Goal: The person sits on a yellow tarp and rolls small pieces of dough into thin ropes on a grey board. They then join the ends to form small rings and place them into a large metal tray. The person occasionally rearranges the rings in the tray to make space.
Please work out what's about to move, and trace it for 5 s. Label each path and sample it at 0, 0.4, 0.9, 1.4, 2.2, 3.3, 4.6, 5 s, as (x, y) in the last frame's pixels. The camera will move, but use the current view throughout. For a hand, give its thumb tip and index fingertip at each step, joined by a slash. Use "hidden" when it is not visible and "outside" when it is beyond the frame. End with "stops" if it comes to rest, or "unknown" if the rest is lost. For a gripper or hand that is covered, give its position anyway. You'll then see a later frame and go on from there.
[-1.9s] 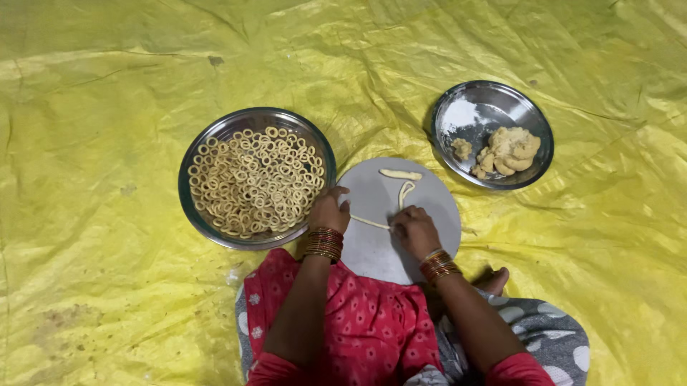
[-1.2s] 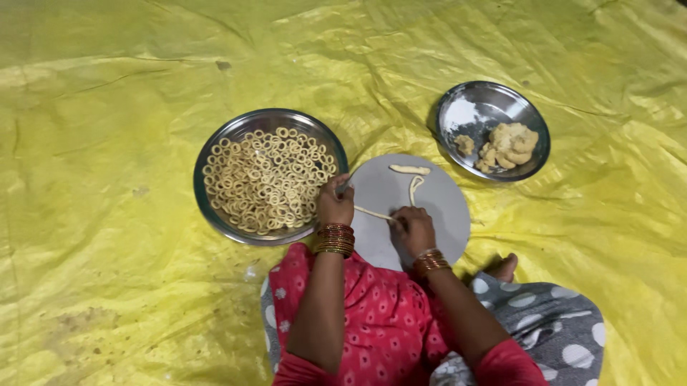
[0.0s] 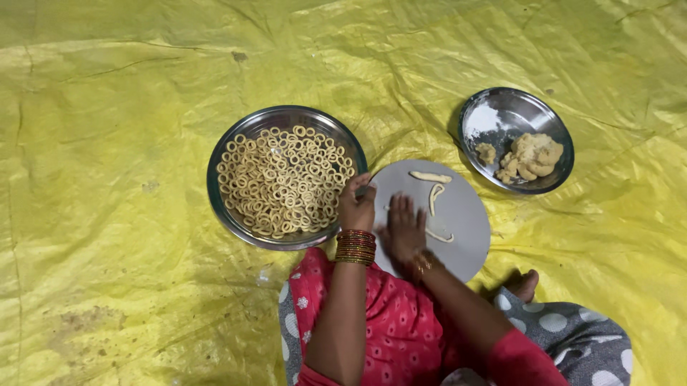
long thin dough rope: (426, 229) (425, 243) (426, 241) (441, 244) (449, 236) hidden hidden hidden
small dough ring: hidden hidden hidden hidden hidden (427, 226) (443, 226) (444, 228)
left hand: (373, 185)/(368, 174) (367, 189)/(366, 177) (382, 217)/(383, 212) (426, 233)/(420, 222) (439, 226)/(432, 206) (427, 228)/(423, 210) (441, 226)/(434, 210) (443, 229)/(437, 208)
right hand: (378, 230)/(397, 198) (375, 253)/(388, 221) (456, 239)/(451, 236) (428, 251)/(426, 232) (438, 241)/(429, 233) (447, 237)/(450, 236) (450, 236)/(454, 230) (454, 239)/(455, 232)

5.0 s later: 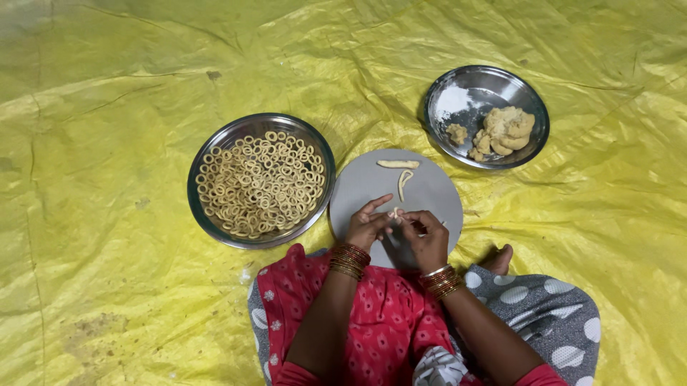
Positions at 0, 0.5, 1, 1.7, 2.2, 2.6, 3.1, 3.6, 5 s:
long thin dough rope: hidden (412, 233) hidden hidden hidden (415, 235) (399, 229) (383, 222) (383, 222)
left hand: (393, 215)/(391, 196) (395, 216)/(390, 197) (391, 217)/(393, 199) (395, 221)/(393, 204) (347, 195)/(341, 187) (359, 202)/(354, 191) (380, 202)/(374, 191) (307, 200)/(282, 196) (273, 199)/(241, 214)
right hand: (404, 224)/(405, 217) (419, 214)/(411, 212) (412, 217)/(405, 213) (414, 212)/(407, 214) (420, 219)/(415, 215) (429, 226)/(431, 212) (397, 222)/(401, 216) (305, 159)/(299, 148) (402, 173)/(397, 158)

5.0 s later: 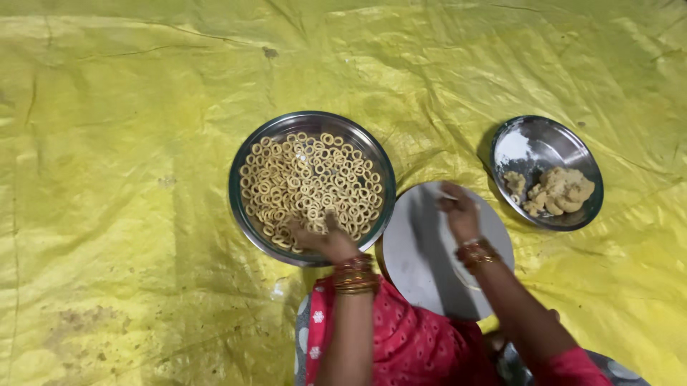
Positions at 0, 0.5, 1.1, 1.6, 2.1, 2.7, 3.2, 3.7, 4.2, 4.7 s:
large steel tray of dough rings: (311, 188) (309, 183) (463, 243) (503, 316) (489, 300) (486, 296) (486, 294) stops
left hand: (328, 210)/(286, 219) (272, 232)/(256, 241) (327, 212)/(341, 208) (425, 247)/(434, 237) (423, 237)/(429, 229) (424, 233)/(427, 231) (426, 232)/(428, 225) stops
right hand: (447, 201)/(444, 185) (381, 180)/(379, 185) (552, 295)/(541, 293) (606, 371)/(611, 362) (541, 329)/(573, 305) (458, 339)/(467, 310) (476, 328)/(504, 289) (555, 318)/(557, 305) (539, 314)/(534, 292) (519, 348)/(505, 325)

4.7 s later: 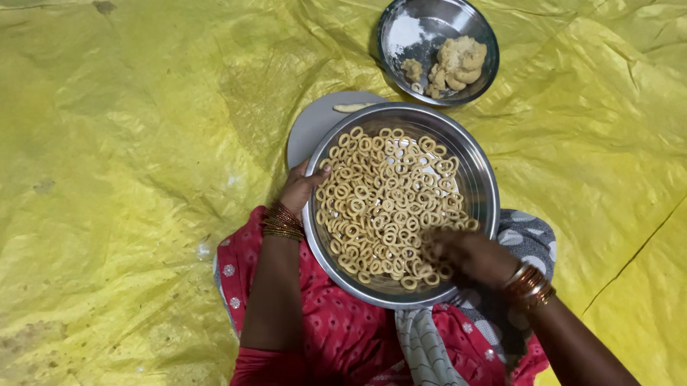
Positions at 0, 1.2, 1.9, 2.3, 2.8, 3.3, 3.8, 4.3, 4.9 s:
right hand: (438, 250)/(424, 233) (470, 184)/(469, 171) (362, 219)/(368, 185) (385, 208)/(383, 199) (367, 211)/(371, 192) (371, 210)/(371, 200) (457, 189)/(454, 182) (431, 245)/(424, 228) (457, 241)/(451, 222)

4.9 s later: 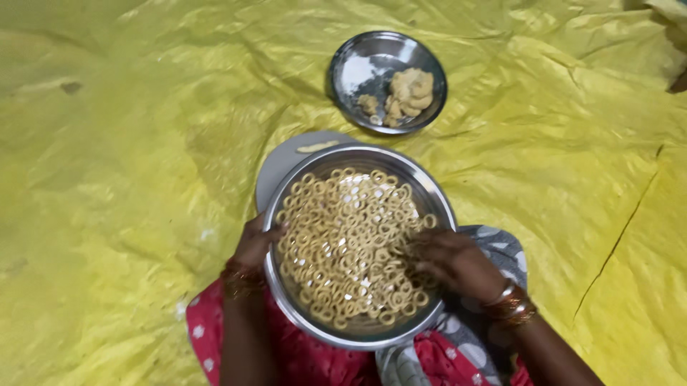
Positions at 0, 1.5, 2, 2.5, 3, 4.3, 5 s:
large steel tray of dough rings: (360, 246) (368, 244) (316, 204) (268, 168) (283, 173) (367, 257) (366, 241)
thick dough ring: hidden hidden hidden hidden hidden (491, 264) (414, 251)
left hand: (286, 225)/(288, 212) (299, 220)/(296, 208) (230, 224)/(231, 217) (202, 230)/(207, 214) (213, 227)/(216, 215) (287, 227)/(292, 223) (280, 209)/(291, 195)
right hand: (418, 268)/(410, 250) (449, 177)/(445, 170) (467, 163)/(464, 162) (416, 216)/(412, 214) (412, 217)/(409, 213) (500, 251)/(496, 257) (435, 247)/(423, 234)

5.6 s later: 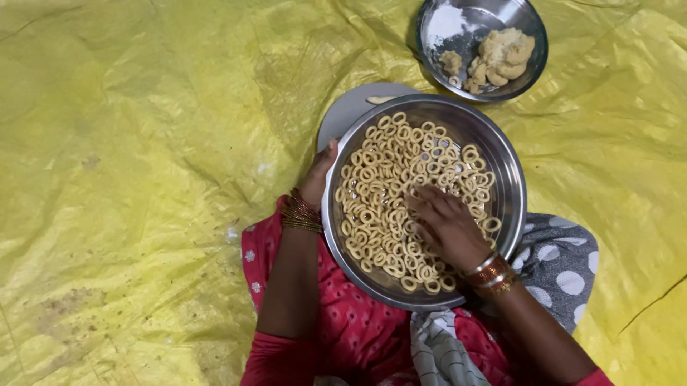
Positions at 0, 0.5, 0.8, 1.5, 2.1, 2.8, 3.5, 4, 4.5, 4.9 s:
right hand: (416, 227)/(408, 196) (407, 231)/(403, 212) (409, 221)/(410, 214) (424, 210)/(415, 192) (396, 254)/(392, 237) (396, 254)/(389, 241) (394, 251)/(400, 246) (400, 246)/(401, 242) (402, 223)/(399, 214) (418, 257)/(414, 247)

